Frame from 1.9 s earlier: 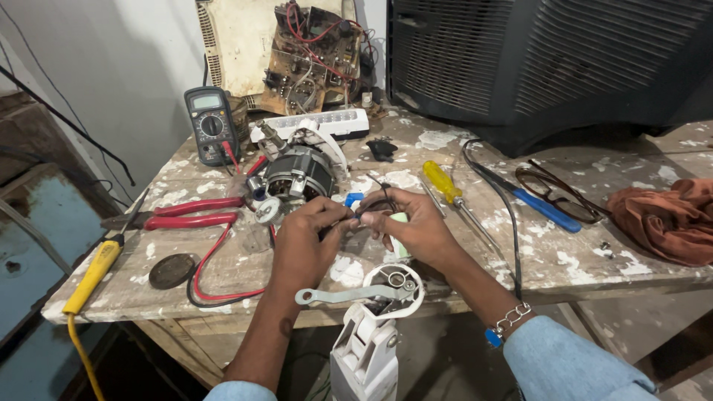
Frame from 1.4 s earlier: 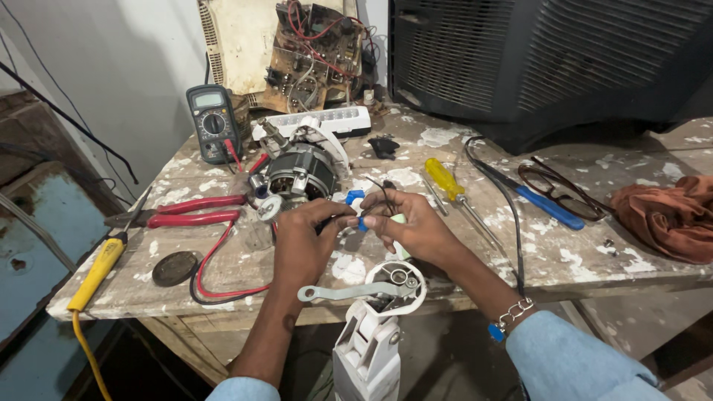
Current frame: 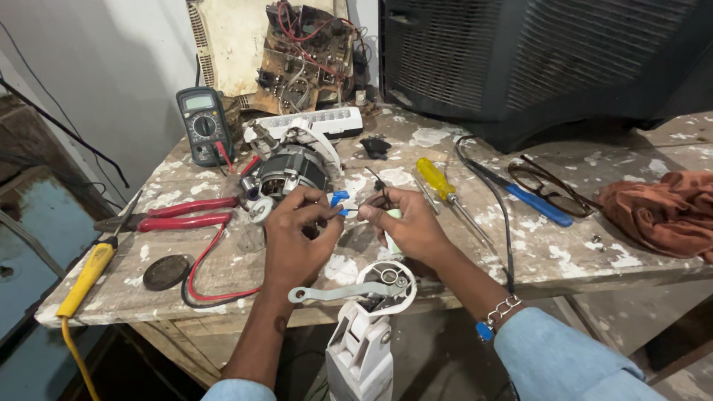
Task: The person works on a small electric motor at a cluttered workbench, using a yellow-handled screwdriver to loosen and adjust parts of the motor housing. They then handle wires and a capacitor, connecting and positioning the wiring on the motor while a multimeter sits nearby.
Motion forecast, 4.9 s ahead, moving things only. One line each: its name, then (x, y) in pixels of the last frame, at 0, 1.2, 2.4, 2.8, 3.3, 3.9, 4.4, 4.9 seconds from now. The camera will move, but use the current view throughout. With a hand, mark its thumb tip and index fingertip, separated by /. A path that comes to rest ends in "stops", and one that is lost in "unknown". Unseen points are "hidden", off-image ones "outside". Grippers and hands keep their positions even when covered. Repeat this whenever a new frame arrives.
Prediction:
left hand: (338, 217)/(335, 211) (330, 208)/(323, 206) (335, 209)/(330, 204) (335, 207)/(329, 204) (332, 206)/(326, 203) (345, 221)/(344, 199) (332, 216)/(326, 208) (343, 230)/(344, 211)

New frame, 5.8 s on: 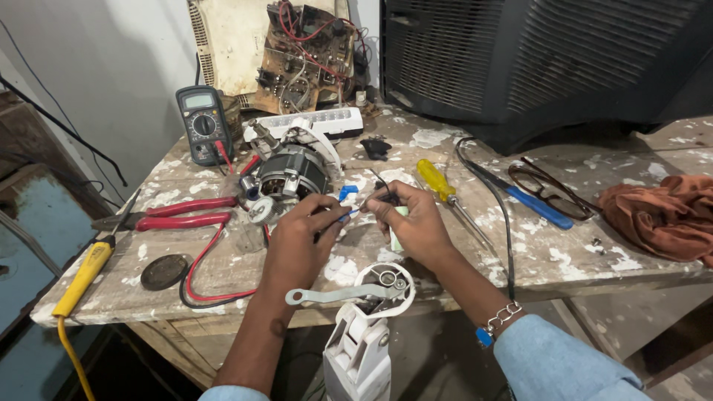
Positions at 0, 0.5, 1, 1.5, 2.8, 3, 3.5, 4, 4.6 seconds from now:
thin motor wires with blue tape: (348, 204) (342, 200) (341, 200) (343, 201) (343, 205) (346, 203) (344, 213) (340, 200) (334, 198)
left hand: (342, 226)/(346, 207) (331, 213)/(335, 204) (327, 206)/(330, 201) (330, 207)/(329, 201) (339, 217)/(332, 206) (343, 225)/(339, 207) (350, 241)/(340, 223) (339, 218)/(342, 206) (327, 204)/(329, 207)

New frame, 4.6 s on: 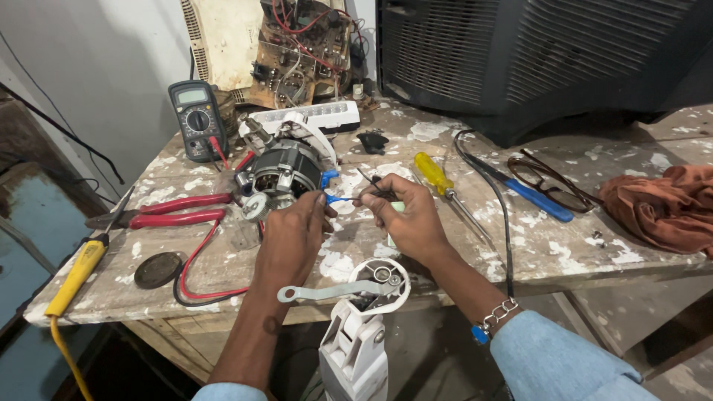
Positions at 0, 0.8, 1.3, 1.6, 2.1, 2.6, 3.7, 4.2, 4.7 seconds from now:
thin motor wires with blue tape: (332, 193) (333, 195) (339, 202) (341, 200) (347, 204) (341, 201) (340, 196) stops
left hand: (324, 199)/(327, 203) (322, 196)/(323, 206) (331, 205)/(323, 199) (330, 206)/(322, 197) (342, 224)/(336, 207) (338, 218)/(337, 207) (327, 198)/(328, 201) (332, 202)/(330, 199) (335, 202)/(332, 201)

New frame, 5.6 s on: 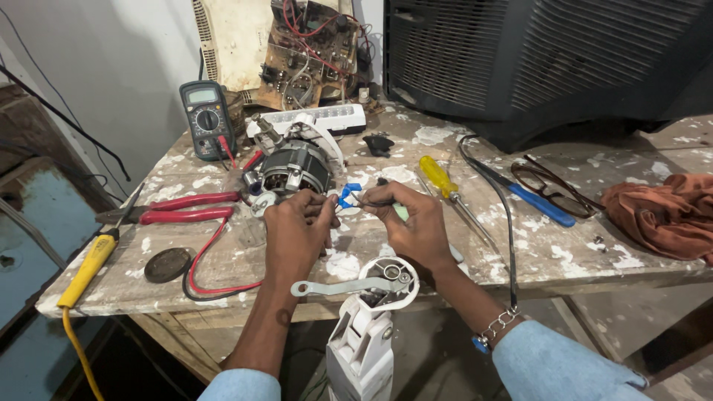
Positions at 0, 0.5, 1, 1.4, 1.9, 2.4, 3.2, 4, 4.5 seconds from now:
left hand: (336, 199)/(332, 208) (334, 198)/(329, 203) (336, 206)/(323, 187) (345, 220)/(338, 192) (343, 217)/(340, 201) (345, 219)/(339, 201) (351, 220)/(336, 210) (347, 214)/(334, 211) (341, 214)/(334, 209)
right hand: (376, 207)/(368, 201) (374, 207)/(369, 198) (372, 200)/(377, 194) (371, 199)/(377, 193) (370, 199)/(374, 194) (372, 199)/(376, 193) (380, 192)/(385, 193) (372, 194)/(375, 202) (376, 192)/(377, 202)

